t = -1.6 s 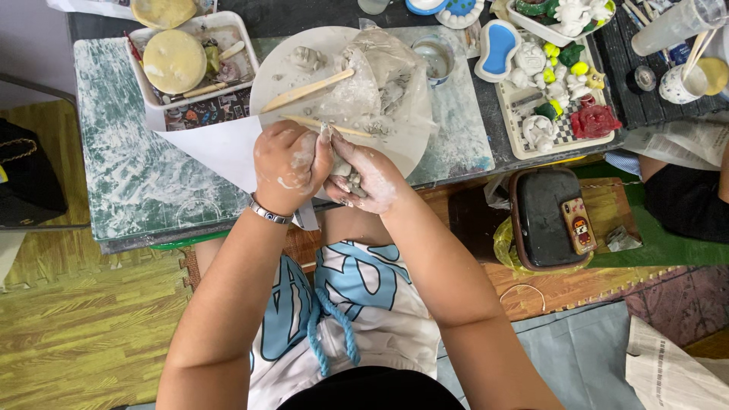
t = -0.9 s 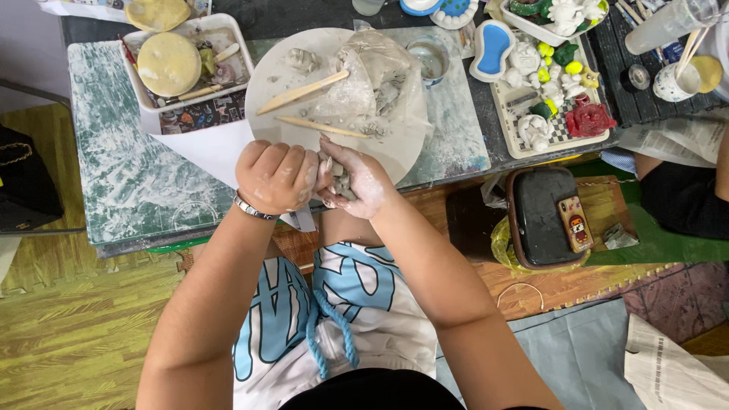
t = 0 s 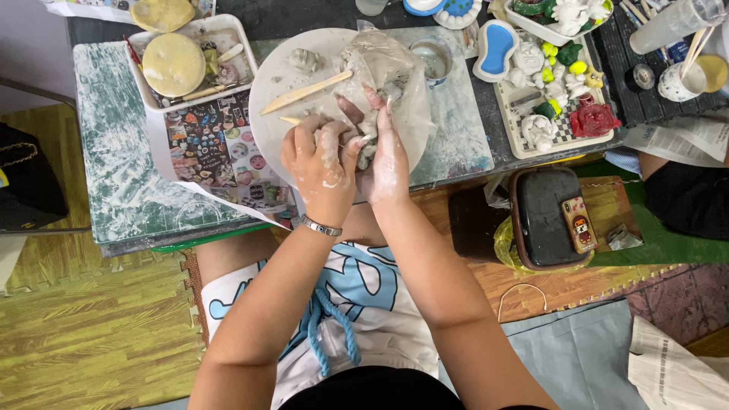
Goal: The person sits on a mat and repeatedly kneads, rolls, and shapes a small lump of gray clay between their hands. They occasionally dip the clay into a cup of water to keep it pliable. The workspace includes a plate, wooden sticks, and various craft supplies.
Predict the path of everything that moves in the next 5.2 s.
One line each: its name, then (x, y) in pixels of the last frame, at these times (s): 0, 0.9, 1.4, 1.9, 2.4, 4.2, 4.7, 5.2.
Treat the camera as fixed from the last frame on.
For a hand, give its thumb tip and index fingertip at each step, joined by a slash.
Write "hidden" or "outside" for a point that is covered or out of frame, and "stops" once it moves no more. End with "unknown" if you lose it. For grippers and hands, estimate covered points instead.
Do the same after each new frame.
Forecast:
small lump of gray clay: (362, 146) (385, 118) (402, 40) outside outside hidden hidden hidden
left hand: (359, 141)/(340, 125) (390, 173)/(345, 114) (379, 171)/(343, 117) (385, 178)/(357, 121) stops
right hand: (392, 107)/(366, 87) (401, 80)/(396, 80) outside/(408, 5) outside outside unknown

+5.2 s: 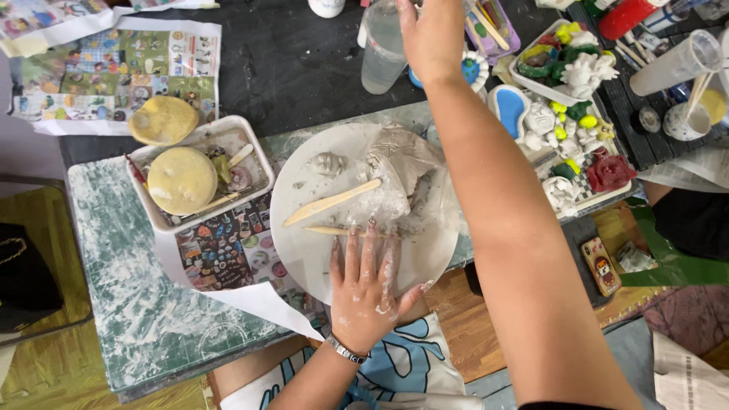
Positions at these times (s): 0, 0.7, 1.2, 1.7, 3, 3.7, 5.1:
small lump of gray clay: hidden (404, 20) (304, 251) (338, 269) (339, 301) (318, 283) (368, 247)
left hand: (421, 285)/(394, 234) (408, 288)/(369, 236) (275, 242)/(284, 188) (346, 255)/(328, 227) (320, 280)/(234, 254) (323, 260)/(332, 261) (357, 267)/(333, 226)
right hand: (395, 2)/outside (393, 30)/(423, 4) (315, 275)/(304, 236) (378, 233)/(333, 180) (361, 276)/(314, 254) (403, 242)/(396, 186) (379, 219)/(368, 233)

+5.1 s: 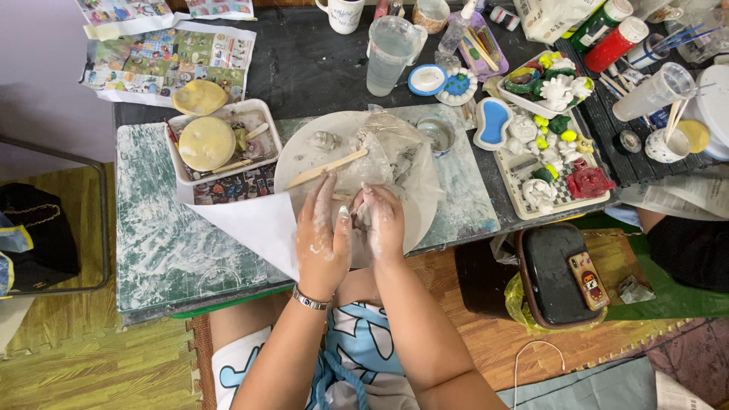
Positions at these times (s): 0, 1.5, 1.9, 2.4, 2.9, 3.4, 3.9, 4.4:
small lump of gray clay: (361, 213) (356, 212) (354, 213) (327, 221) (322, 222) (353, 220) (351, 230) (349, 241)
left hand: (347, 212)/(330, 176) (342, 207)/(345, 189) (343, 202)/(351, 182) (311, 193)/(323, 185) (330, 202)/(333, 217) (353, 255)/(315, 176) (345, 236)/(305, 172) (381, 265)/(362, 206)
right hand: (372, 188)/(362, 201) (376, 196)/(354, 197) (370, 199)/(352, 195) (332, 236)/(330, 185) (358, 224)/(367, 163) (350, 217)/(333, 191) (351, 237)/(325, 210) (347, 231)/(331, 223)

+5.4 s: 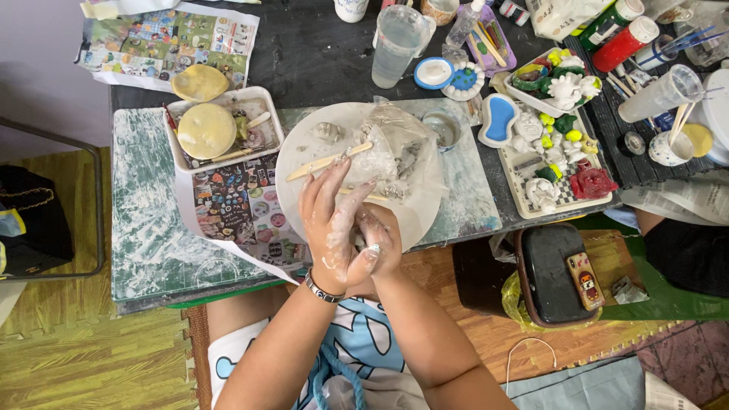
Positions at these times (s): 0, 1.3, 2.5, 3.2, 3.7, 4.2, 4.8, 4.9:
small lump of gray clay: (361, 237) (323, 220) (384, 205) (374, 205) (347, 218) (355, 225) (360, 215) (364, 207)
left hand: (381, 242)/(369, 185) (335, 201)/(339, 217) (268, 226)/(299, 198) (301, 222)/(319, 203) (339, 213)/(331, 176) (353, 215)/(334, 181) (357, 222)/(337, 178) (355, 221)/(337, 177)
right hand: (366, 212)/(345, 210) (360, 229)/(379, 167) (383, 190)/(385, 186) (395, 196)/(374, 188) (357, 213)/(352, 188) (366, 215)/(367, 185) (372, 214)/(387, 176) (373, 219)/(387, 178)

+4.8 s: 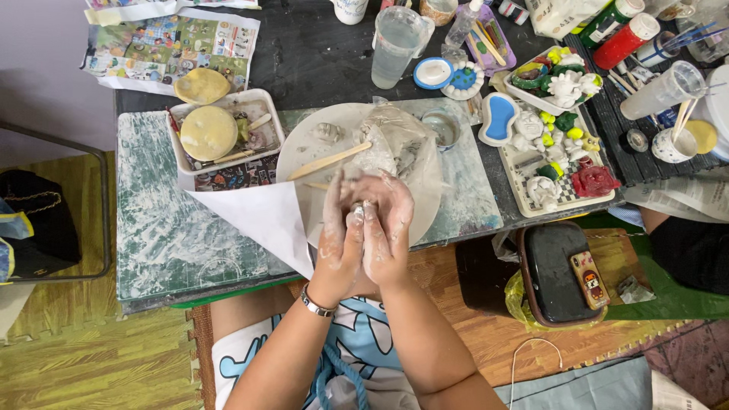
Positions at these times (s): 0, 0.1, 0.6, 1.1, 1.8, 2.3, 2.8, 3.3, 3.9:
small lump of gray clay: (358, 213) (361, 205) (344, 221) (351, 229) (357, 229) (352, 223) (356, 216) (360, 217) (416, 133)
left hand: (355, 219)/(334, 176) (353, 218)/(334, 175) (333, 220)/(337, 205) (343, 219)/(342, 211) (348, 218)/(350, 211) (330, 210)/(337, 221) (349, 221)/(342, 194) (361, 216)/(328, 177) (381, 228)/(355, 188)
right hand: (369, 211)/(383, 174) (370, 217)/(384, 176) (336, 228)/(359, 205) (358, 215)/(359, 226) (374, 205)/(368, 229) (372, 201)/(355, 206) (370, 194)/(344, 167) (368, 196)/(354, 193) (423, 104)/(426, 110)

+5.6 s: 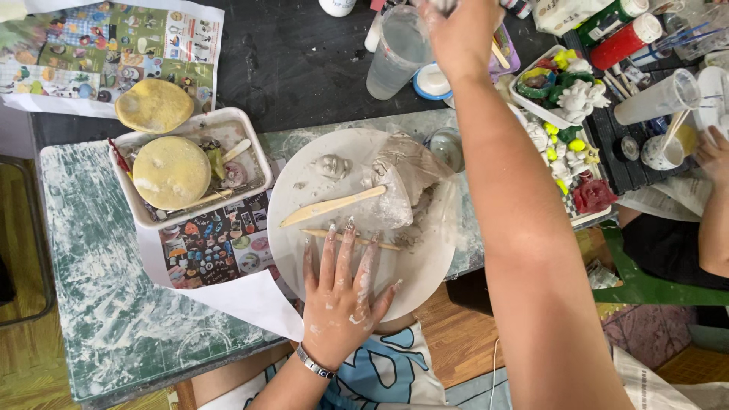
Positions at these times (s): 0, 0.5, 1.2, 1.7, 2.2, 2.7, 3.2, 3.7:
small lump of gray clay: (440, 5) (417, 15) outside outside (428, 3) (345, 368) (352, 338) (359, 286)
left hand: (392, 285)/(374, 240) (392, 285)/(374, 242) (385, 284)/(372, 243) (386, 283)/(373, 240) (388, 292)/(363, 250) (322, 358)/(327, 270) (358, 314)/(360, 324) (396, 287)/(387, 283)
right hand: (415, 12)/outside (414, 26)/outside (418, 4)/outside (408, 14)/outside (405, 14)/outside outside/(345, 313) (436, 359)/(437, 273) (423, 286)/(409, 217)

